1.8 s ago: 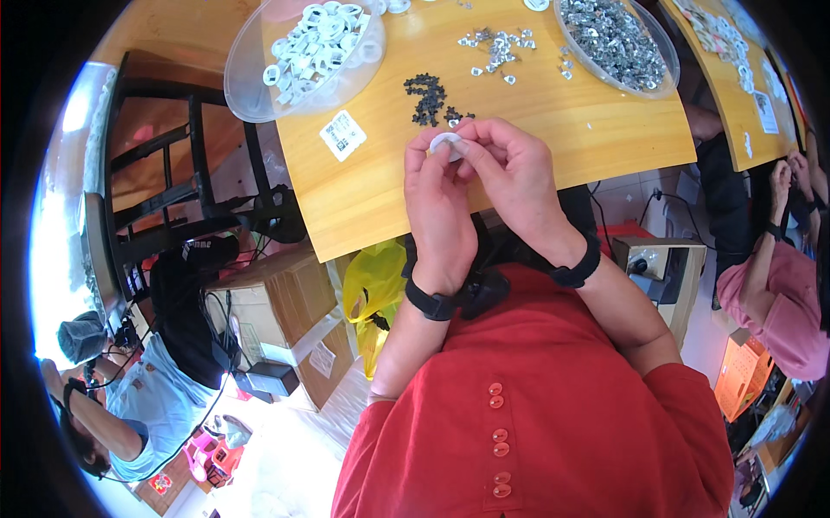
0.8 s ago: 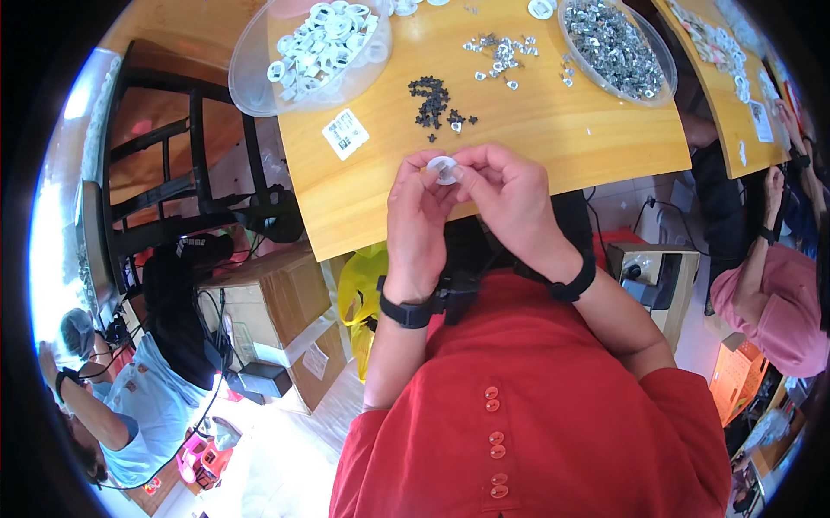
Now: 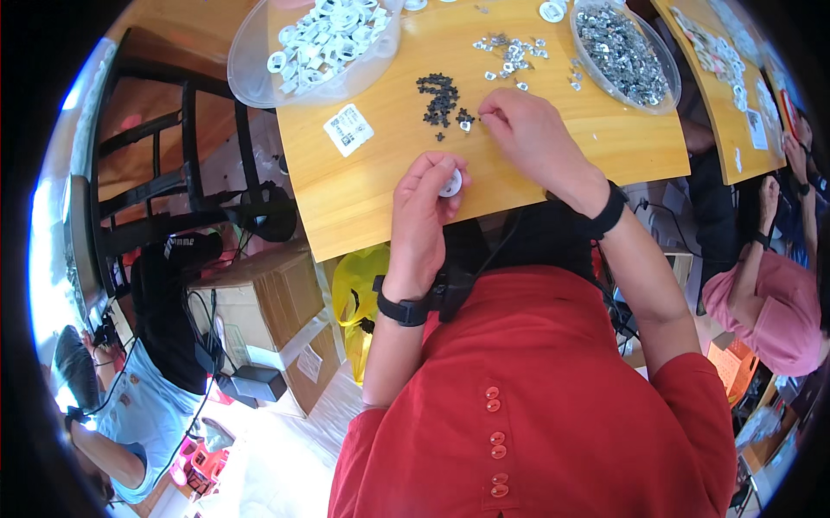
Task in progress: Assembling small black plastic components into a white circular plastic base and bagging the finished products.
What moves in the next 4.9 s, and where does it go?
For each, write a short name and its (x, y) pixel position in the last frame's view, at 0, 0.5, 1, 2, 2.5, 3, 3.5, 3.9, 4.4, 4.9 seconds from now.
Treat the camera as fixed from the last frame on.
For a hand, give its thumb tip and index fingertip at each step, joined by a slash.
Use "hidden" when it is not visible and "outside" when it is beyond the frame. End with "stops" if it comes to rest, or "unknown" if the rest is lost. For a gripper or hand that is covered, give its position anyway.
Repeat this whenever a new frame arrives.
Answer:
white circular plastic base: (450, 183) (476, 165) (457, 172) (458, 152) (491, 117) stops
small black plastic component: (477, 118) (482, 133) (471, 140) (489, 123) hidden hidden hidden hidden hidden hidden
clear plastic bag of black components: hidden hidden hidden (278, 357) (278, 357) (343, 335) (363, 334) (370, 354) (350, 357) (337, 364)
pink plastic bowl: hidden hidden hidden hidden hidden outside outside outside outside (296, 113)
left hand: (445, 162)/(461, 161) (473, 138)/(484, 142) (461, 148)/(462, 142) (475, 130)/(481, 129) (429, 290)/(429, 277) (355, 343)/(351, 340) (349, 364)/(343, 357) (329, 386)/(342, 379) (298, 393)/(315, 392) (272, 389)/(303, 392)
right hand: (493, 118)/(491, 116) (491, 133)/(485, 131) (491, 144)/(484, 138) (499, 118)/(500, 114) (556, 96)/(554, 94) outside outside outside outside (380, 19)/(396, 40)

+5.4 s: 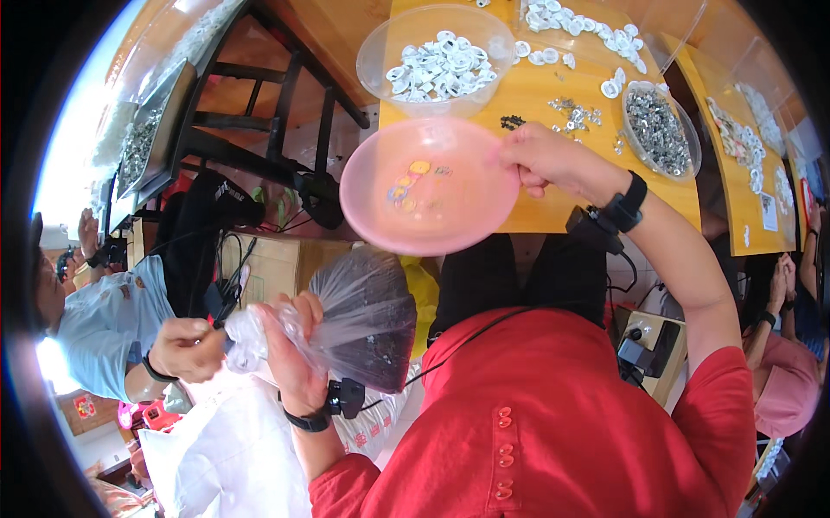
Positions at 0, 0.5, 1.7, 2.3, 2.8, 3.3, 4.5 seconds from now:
clear plastic bag of black components: (353, 320) (347, 255) (419, 179) (431, 174) (377, 163) (389, 168) (413, 166)
pink plastic bowl: (429, 185) (447, 130) (465, 96) (460, 89) stops
left hand: (253, 300)/(294, 323) (216, 177)/(252, 214) (287, 143)/(328, 141) (302, 154)/(318, 135) (187, 112)/(227, 62) (161, 64)/(218, 12) (182, 46)/(252, 5)
right hand: (495, 160)/(497, 174) (499, 121)/(505, 134) (513, 98)/(518, 77) (543, 141)/(533, 142) (441, 185)/(417, 183) (404, 176)/(374, 144) (365, 27)/(366, 33)

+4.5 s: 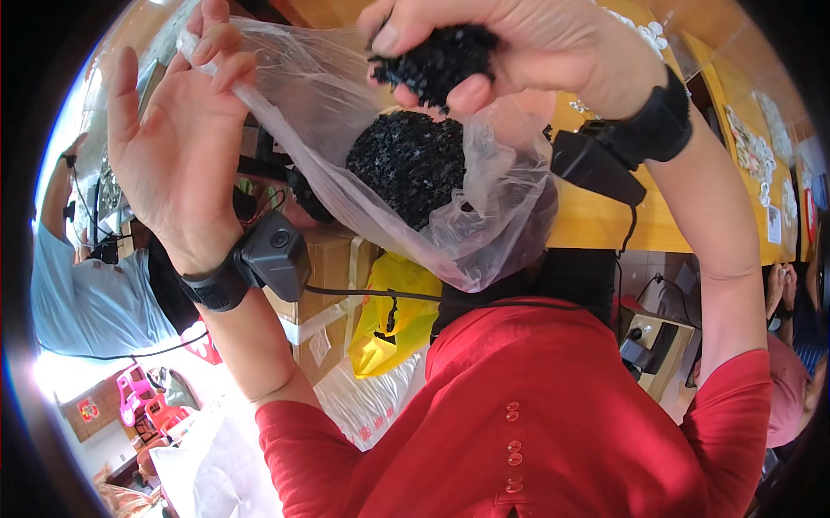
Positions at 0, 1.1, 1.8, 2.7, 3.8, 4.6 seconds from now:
clear plastic bag of black components: (421, 175) (427, 166) (407, 174) (429, 159) (424, 165) (419, 157)
handful of black components: (434, 62) (483, 83) (483, 83) hidden hidden hidden
handful of black components: hidden hidden (405, 153) (453, 43) hidden hidden
left hand: (130, 74)/(220, 1) (102, 96)/(187, 19) (99, 92)/outside (128, 46)/outside (109, 77)/outside (108, 63)/outside
right hand: (377, 29)/(378, 36) (454, 8)/(461, 6) (427, 196)/(384, 159) (404, 29)/(406, 20) (393, 45)/(387, 41) (407, 207)/(358, 178)

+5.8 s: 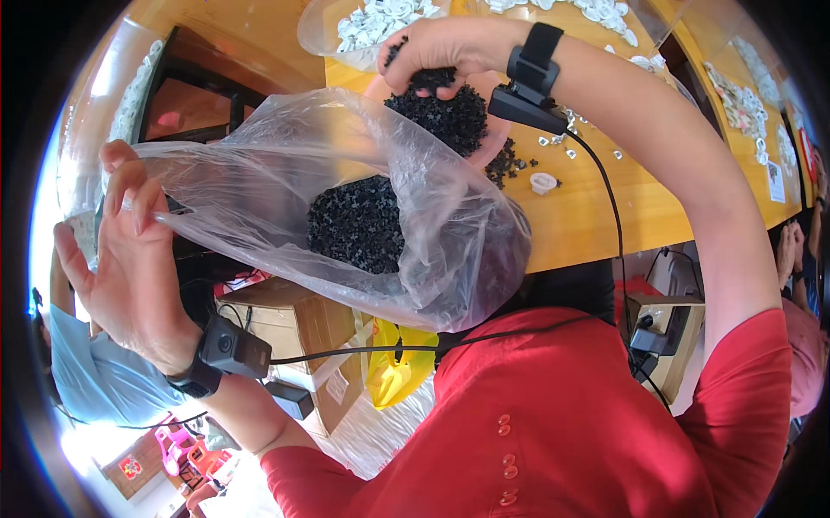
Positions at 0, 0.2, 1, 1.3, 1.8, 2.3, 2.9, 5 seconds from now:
clear plastic bag of black components: (383, 220) (381, 221) (370, 249) (365, 270) (361, 295) (349, 315) (327, 353) (341, 302)
handful of black components: (423, 73) (431, 104) hidden hidden hidden hidden hidden hidden
left hand: (68, 235)/(113, 147) (65, 253)/(105, 158) (58, 263)/(100, 168) (63, 293)/(101, 212) (61, 294)/(102, 207) (59, 296)/(95, 222) (110, 364)/(66, 232) (273, 223)/(272, 197)
right hand: (382, 95)/(384, 82) (389, 118)/(392, 94) (385, 248)/(371, 222) (445, 231)/(452, 181) (498, 211)/(484, 199) (493, 193)/(498, 161) (306, 205)/(341, 208) (246, 107)/(253, 152)

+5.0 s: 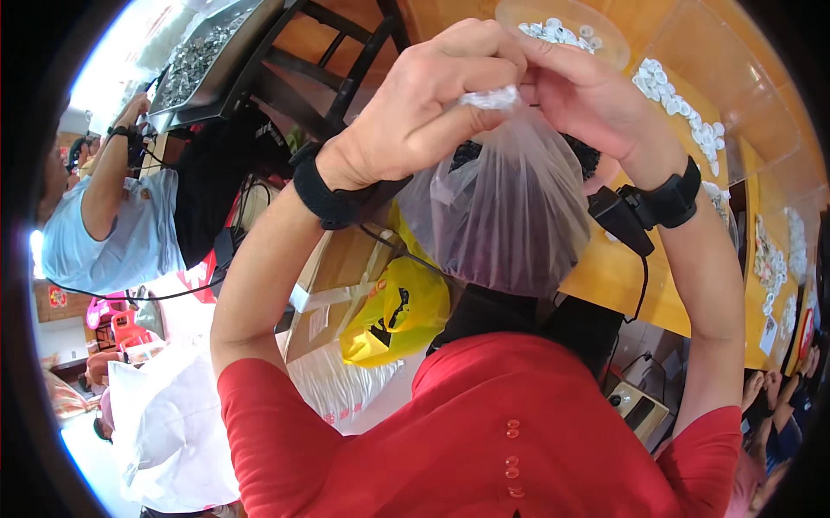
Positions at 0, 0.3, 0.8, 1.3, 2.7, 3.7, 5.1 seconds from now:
clear plastic bag of black components: (499, 207) (504, 211) (487, 213) (493, 207) (378, 324) (415, 317) (415, 317)
yellow plastic bag with black print: (396, 313) (396, 313) (396, 313) (396, 313) (420, 303) (388, 328) (422, 336)
left hand: (494, 113)/(504, 97) (535, 122)/(529, 84) (340, 158)/(358, 168) (431, 62)/(458, 95) (357, 386)/(362, 373) (345, 361)/(359, 345) (465, 293)/(469, 280)
right hand: (524, 32)/(485, 59) (530, 31)/(500, 43) (606, 121)/(594, 123) unknown

